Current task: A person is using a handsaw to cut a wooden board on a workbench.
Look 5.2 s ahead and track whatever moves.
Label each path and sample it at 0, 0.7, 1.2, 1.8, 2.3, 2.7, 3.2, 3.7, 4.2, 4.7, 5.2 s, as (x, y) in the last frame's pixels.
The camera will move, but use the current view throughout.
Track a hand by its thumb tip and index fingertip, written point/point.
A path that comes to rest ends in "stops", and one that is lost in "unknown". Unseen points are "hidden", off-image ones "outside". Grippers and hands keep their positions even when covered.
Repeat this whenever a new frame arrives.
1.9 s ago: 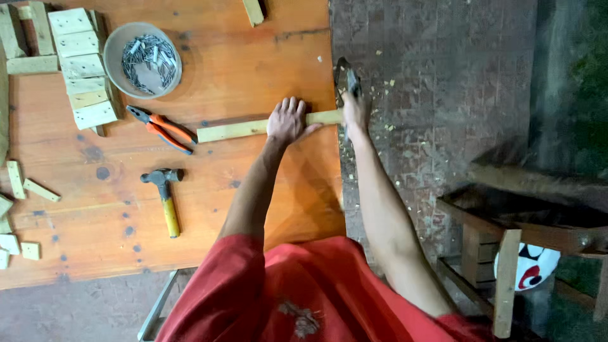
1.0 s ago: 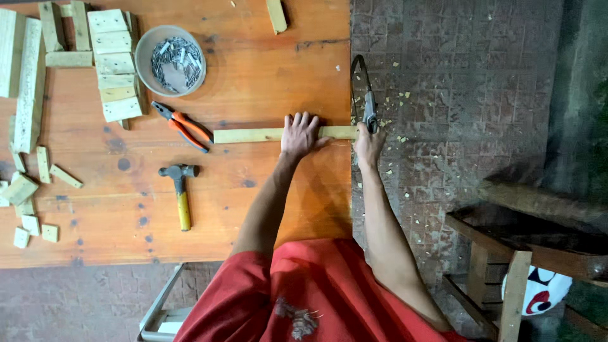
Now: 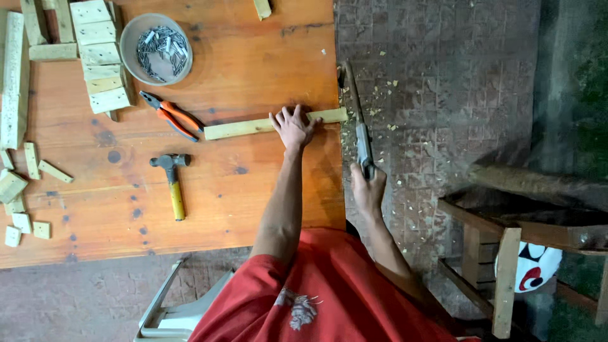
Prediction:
hacksaw with gray handle: (361, 123) (353, 87) (355, 89) (359, 104) (357, 92) (362, 96) (351, 83) (364, 127) (354, 90) (357, 95) (360, 145)
right hand: (352, 166)/(352, 183) (345, 115)/(344, 124) (349, 109)/(349, 119) (353, 136)/(353, 150) (348, 107)/(350, 116) (353, 106)/(357, 118) (343, 109)/(346, 113) (355, 167)/(358, 194) (342, 126)/(346, 138) (344, 129)/(345, 144) (366, 183)/(353, 207)

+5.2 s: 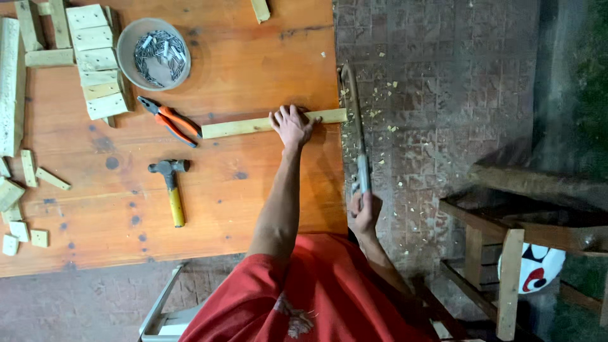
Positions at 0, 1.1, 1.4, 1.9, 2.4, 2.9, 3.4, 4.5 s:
hacksaw with gray handle: (362, 147) (358, 95) (365, 151) (359, 109) (357, 91) (358, 120) (360, 143) (357, 90)
right hand: (368, 187)/(355, 211) (363, 123)/(350, 146) (376, 196)/(359, 217) (362, 142)/(353, 168) (363, 117)/(350, 141) (358, 157)/(347, 180) (366, 181)/(352, 208) (365, 100)/(351, 125)

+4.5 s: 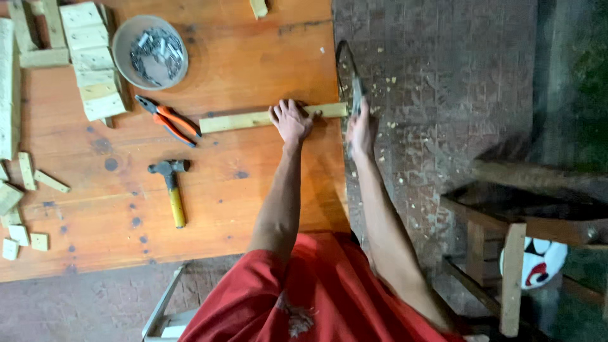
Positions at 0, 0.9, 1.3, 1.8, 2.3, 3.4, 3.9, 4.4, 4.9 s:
hacksaw with gray handle: (356, 86) (359, 92) (348, 79) (353, 87) (352, 93) (361, 131) (357, 81) (362, 132) (360, 102)
right hand: (364, 97)/(350, 122) (370, 93)/(360, 129) (354, 68)/(344, 96) (345, 112)/(346, 133) (347, 107)/(345, 126) (349, 167)/(351, 192) (347, 107)/(348, 122) (363, 172)/(356, 194) (370, 132)/(354, 155)

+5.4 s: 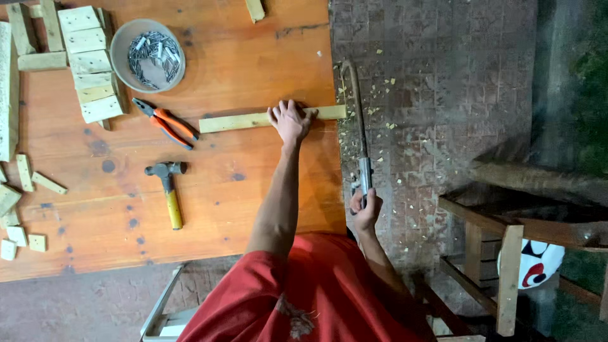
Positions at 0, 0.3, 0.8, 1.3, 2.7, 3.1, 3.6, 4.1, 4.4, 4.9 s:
hacksaw with gray handle: (364, 148) (358, 96) (363, 122) (364, 154) (359, 96) (361, 109) (353, 79) (354, 83) (357, 90) (358, 121)
right hand: (374, 187)/(357, 208) (366, 126)/(347, 145) (374, 156)/(358, 174) (375, 194)/(357, 216) (365, 113)/(351, 139) (370, 128)/(357, 161) (360, 91)/(347, 117) (360, 92)/(344, 115) (360, 105)/(351, 134) (347, 156)/(351, 171)

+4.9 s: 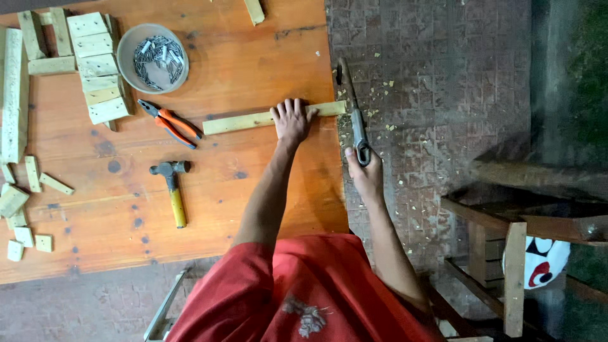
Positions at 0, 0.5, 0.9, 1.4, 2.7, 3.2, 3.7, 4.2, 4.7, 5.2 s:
hacksaw with gray handle: (356, 114) (358, 98) (347, 75) (346, 87) (357, 119) (354, 91) (370, 128) (366, 87) (371, 121) (370, 79)
long pale wooden board: (275, 118) (274, 119) (272, 119) (273, 119) (274, 117) (275, 118) (281, 115) (284, 113) (284, 102) (286, 102)
left hand: (315, 110)/(298, 106) (316, 120)/(301, 100) (316, 123)/(301, 102) (314, 122)/(300, 102) (315, 118)/(298, 101) (314, 121)/(298, 102) (322, 119)/(304, 101) (324, 118)/(308, 97) (319, 112)/(307, 89) (326, 105)/(309, 85)
right hand: (346, 148)/(350, 163) (350, 125)/(351, 152) (341, 85)/(341, 101) (340, 115)/(343, 134) (367, 154)/(355, 178) (364, 120)/(350, 144) (381, 164)/(365, 189) (374, 118)/(360, 136) (383, 156)/(366, 181) (381, 109)/(366, 128)

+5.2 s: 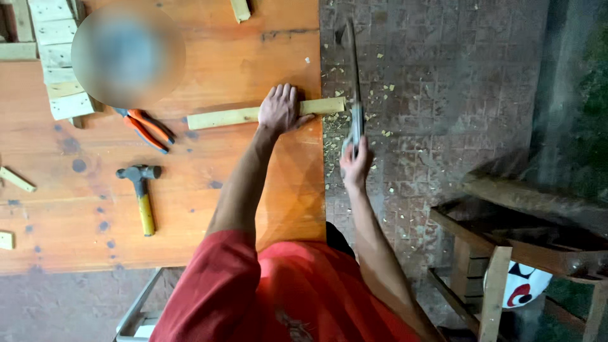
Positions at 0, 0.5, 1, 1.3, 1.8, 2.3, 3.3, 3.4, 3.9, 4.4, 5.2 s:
hacksaw with gray handle: (356, 101) (354, 92) (359, 124) (346, 75) (354, 92) (345, 70) (349, 82) (352, 100) (354, 93) (362, 149) (372, 125)
right hand: (365, 134)/(348, 152) (339, 137)/(346, 136) (369, 157)/(354, 179) (353, 68)/(342, 97) (348, 112)/(350, 135) (339, 81)/(340, 97) (339, 118)/(342, 136) (337, 139)/(342, 155) (358, 132)/(344, 155) (375, 195)/(356, 216) (382, 165)/(360, 187)

